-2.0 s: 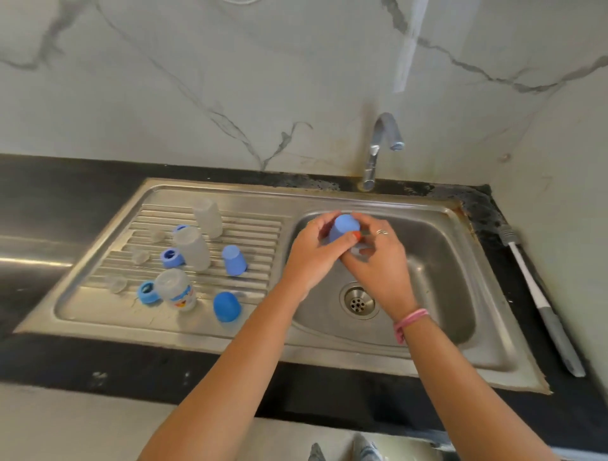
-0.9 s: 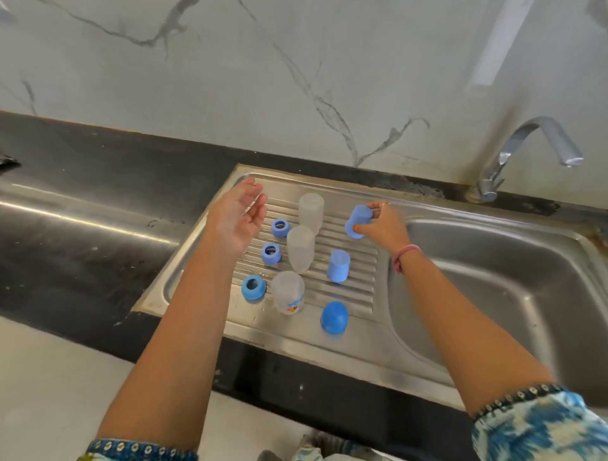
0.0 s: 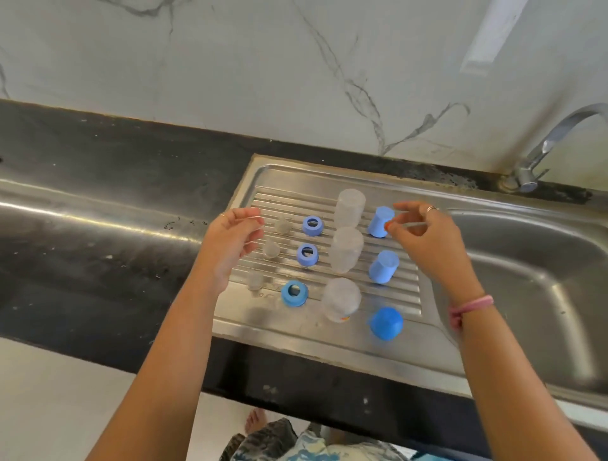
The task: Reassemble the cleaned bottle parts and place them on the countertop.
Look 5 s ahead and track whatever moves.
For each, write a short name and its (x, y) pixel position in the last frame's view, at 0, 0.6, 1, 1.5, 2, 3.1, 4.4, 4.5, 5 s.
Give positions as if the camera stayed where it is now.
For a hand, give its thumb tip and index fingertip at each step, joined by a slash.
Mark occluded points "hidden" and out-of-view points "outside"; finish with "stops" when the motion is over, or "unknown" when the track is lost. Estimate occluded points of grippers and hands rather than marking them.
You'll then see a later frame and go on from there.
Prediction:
turquoise screw ring: (295, 293) (295, 293) (287, 294) (260, 226) (260, 234) (256, 215) (265, 218) (263, 216) (264, 221)
clear silicone nipple: (255, 280) (255, 280) (256, 279) (255, 241) (266, 225) (264, 205) (273, 203) (273, 199) (275, 206)
left hand: (259, 220)/(259, 211) (252, 290)/(250, 261) (259, 285)/(261, 265) (269, 247)/(268, 220) (256, 242)/(254, 199) (258, 208)/(271, 196) (263, 193)/(277, 206) (263, 190)/(278, 202) (258, 194)/(279, 209)
right hand: (389, 222)/(393, 206) (297, 276)/(288, 267) (296, 284)/(292, 280) (255, 231)/(259, 209) (257, 240)/(261, 222) (278, 195)/(272, 194) (267, 202)/(258, 187) (267, 199)/(257, 187) (268, 215)/(260, 190)

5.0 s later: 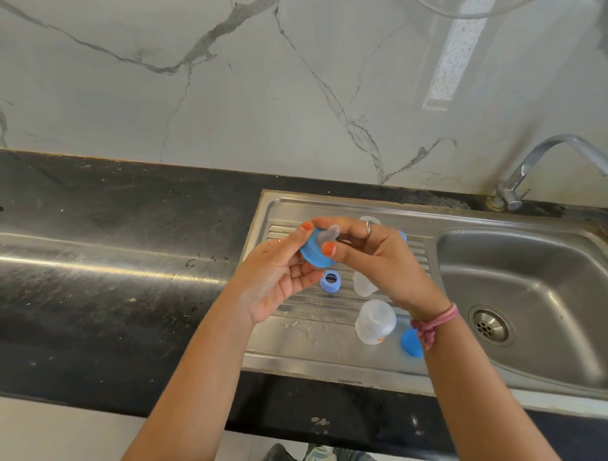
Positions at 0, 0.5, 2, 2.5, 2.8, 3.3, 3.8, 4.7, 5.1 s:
turquoise screw ring: (317, 249) (319, 233) (342, 253) (349, 258) (362, 242) (374, 242) (386, 256) (430, 268) (421, 267)
clear silicone nipple: (329, 235) (334, 222) (357, 238) (361, 243) (377, 228) (386, 233) (399, 242) (439, 260) (443, 263)
clear baby bottle with cartoon print: (375, 322) (375, 322) (375, 322) (375, 322) (375, 322) (375, 322) (375, 322) (381, 319) (365, 277)
left hand: (314, 225)/(327, 237) (328, 241)/(336, 230) (340, 225)/(364, 237) (351, 235)/(366, 245) (362, 222)/(375, 232) (388, 250)/(396, 244) (399, 260)/(409, 252) (399, 348)/(385, 284) (370, 275)/(348, 256)
right hand: (327, 244)/(313, 222) (330, 229)/(321, 211) (345, 246)/(342, 217) (349, 244)/(349, 228) (370, 238)/(364, 226) (387, 227)/(370, 221) (401, 232)/(379, 238) (417, 270)/(423, 250) (430, 274)/(424, 252)

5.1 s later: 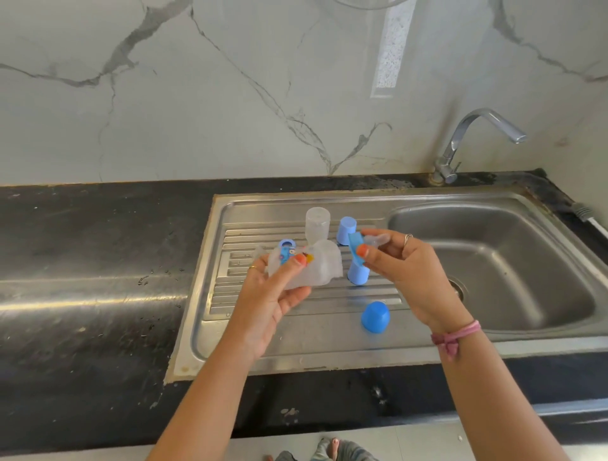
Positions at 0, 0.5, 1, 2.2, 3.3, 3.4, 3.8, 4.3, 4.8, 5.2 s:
turquoise screw ring: (357, 248) (335, 256) (325, 274) (325, 263) (333, 252) (345, 246) (351, 245) (358, 253) (328, 268) (309, 276)
clear silicone nipple: (375, 240) (354, 248) (343, 254) (338, 248) (346, 237) (360, 229) (370, 232) (368, 240) (341, 253) (319, 262)
clear baby bottle with cartoon print: (306, 265) (297, 263) (302, 289) (304, 286) (313, 277) (322, 276) (332, 282) (331, 284) (309, 293) (293, 298)
left hand: (307, 263)/(290, 248) (304, 268)/(283, 245) (322, 309)/(302, 245) (326, 302)/(298, 244) (349, 299)/(310, 257) (345, 305)/(330, 262) (350, 311)/(354, 295) (362, 305)/(331, 275) (335, 308)/(308, 282) (315, 313)/(285, 291)
right hand: (363, 253)/(360, 234) (343, 255)/(333, 246) (308, 254)/(335, 271) (321, 274)/(319, 243) (324, 255)/(323, 239) (337, 249)/(334, 228) (330, 257)/(324, 254) (328, 252)/(325, 252) (306, 290)/(315, 261) (366, 327)/(363, 295)

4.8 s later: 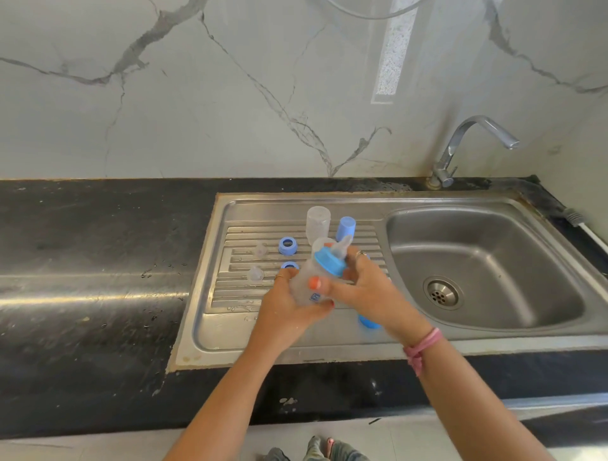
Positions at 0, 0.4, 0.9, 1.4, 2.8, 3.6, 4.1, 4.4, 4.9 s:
turquoise screw ring: (329, 261) (309, 270) (323, 270) (328, 266) (345, 230) (282, 231) (154, 220) (162, 196) (170, 202)
clear silicone nipple: (341, 247) (320, 257) hidden hidden hidden hidden hidden hidden hidden
clear baby bottle with cartoon print: (311, 283) (295, 291) (301, 283) (305, 278) (329, 256) (273, 256) (158, 236) (163, 210) (175, 214)
bright blue dome cap: (369, 322) (371, 313) (345, 256) (345, 260) (357, 217) (285, 213) (149, 203) (159, 181) (165, 190)
left hand: (334, 300)/(309, 275) (315, 305)/(286, 284) (316, 307)/(294, 267) (323, 301)/(301, 259) (356, 271)/(327, 252) (305, 264)/(279, 243) (186, 247)/(151, 229) (149, 246)/(136, 237) (161, 248)/(157, 239)
right hand: (308, 280)/(317, 254) (364, 322)/(361, 291) (345, 260)/(348, 236) (346, 269)/(339, 241) (327, 226)/(329, 223) (258, 227)/(262, 224) (144, 248)/(148, 232) (149, 212)/(168, 200) (162, 218)/(180, 206)

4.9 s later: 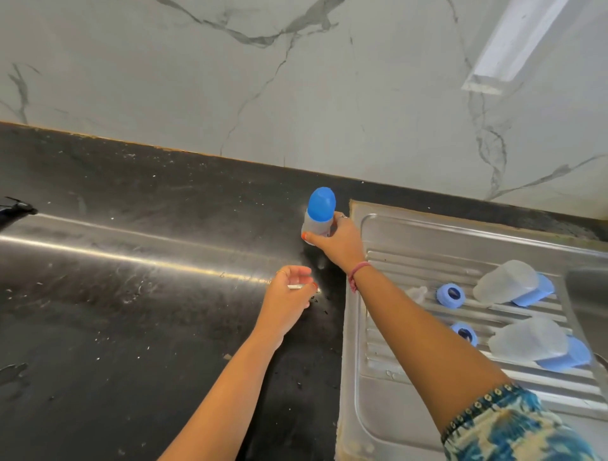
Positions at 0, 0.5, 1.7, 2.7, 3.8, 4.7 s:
periwinkle blue screw ring: (464, 335) (464, 335) (467, 345) (527, 351) outside outside
clear silicone nipple: hidden hidden (465, 339) (535, 355) outside outside
left hand: (313, 280)/(309, 267) (349, 297)/(348, 287) (462, 338)/(467, 310) (550, 377)/(500, 303) outside outside
right hand: (304, 232)/(320, 217) (342, 261)/(356, 238) (469, 353)/(461, 327) (543, 360)/(527, 342) outside outside

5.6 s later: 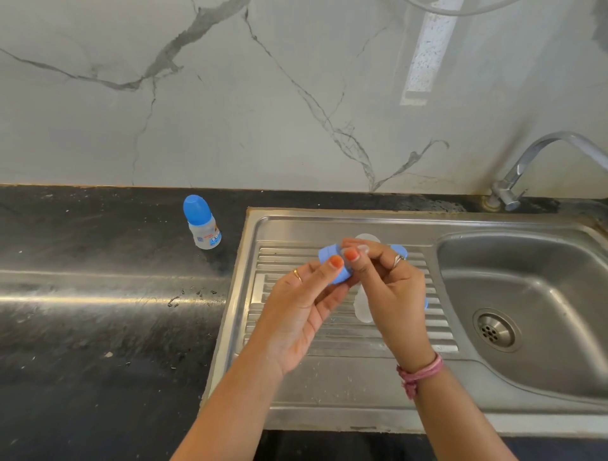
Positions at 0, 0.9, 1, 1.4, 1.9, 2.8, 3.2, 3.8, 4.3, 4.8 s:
periwinkle blue screw ring: (334, 263) (335, 269) (335, 267) (351, 282) (447, 277) (416, 265) (406, 275) (391, 267) (371, 270) (350, 276)
clear silicone nipple: (356, 251) (356, 252) (354, 253) (362, 267) (451, 275) (443, 259) (435, 271) (408, 252) (384, 252) (365, 261)
plain frosted baby bottle: (363, 306) (363, 306) (363, 306) (363, 306) (379, 303) (372, 277) (361, 283) (358, 307) (344, 308) (328, 310)
left hand: (339, 259)/(347, 253) (330, 249)/(352, 256) (340, 252)/(361, 249) (348, 272)/(366, 271) (392, 308)/(363, 269) (372, 258)/(365, 252) (370, 283)/(347, 254) (374, 342)/(367, 295) (370, 345)/(340, 288) (356, 325)/(326, 289)
right hand: (353, 254)/(344, 245) (348, 257)/(332, 242) (345, 259)/(331, 246) (379, 254)/(346, 259) (423, 287)/(436, 250) (422, 277)/(412, 248) (404, 264)/(387, 278) (377, 276)/(369, 259) (360, 272)/(352, 257) (321, 288)/(345, 267)

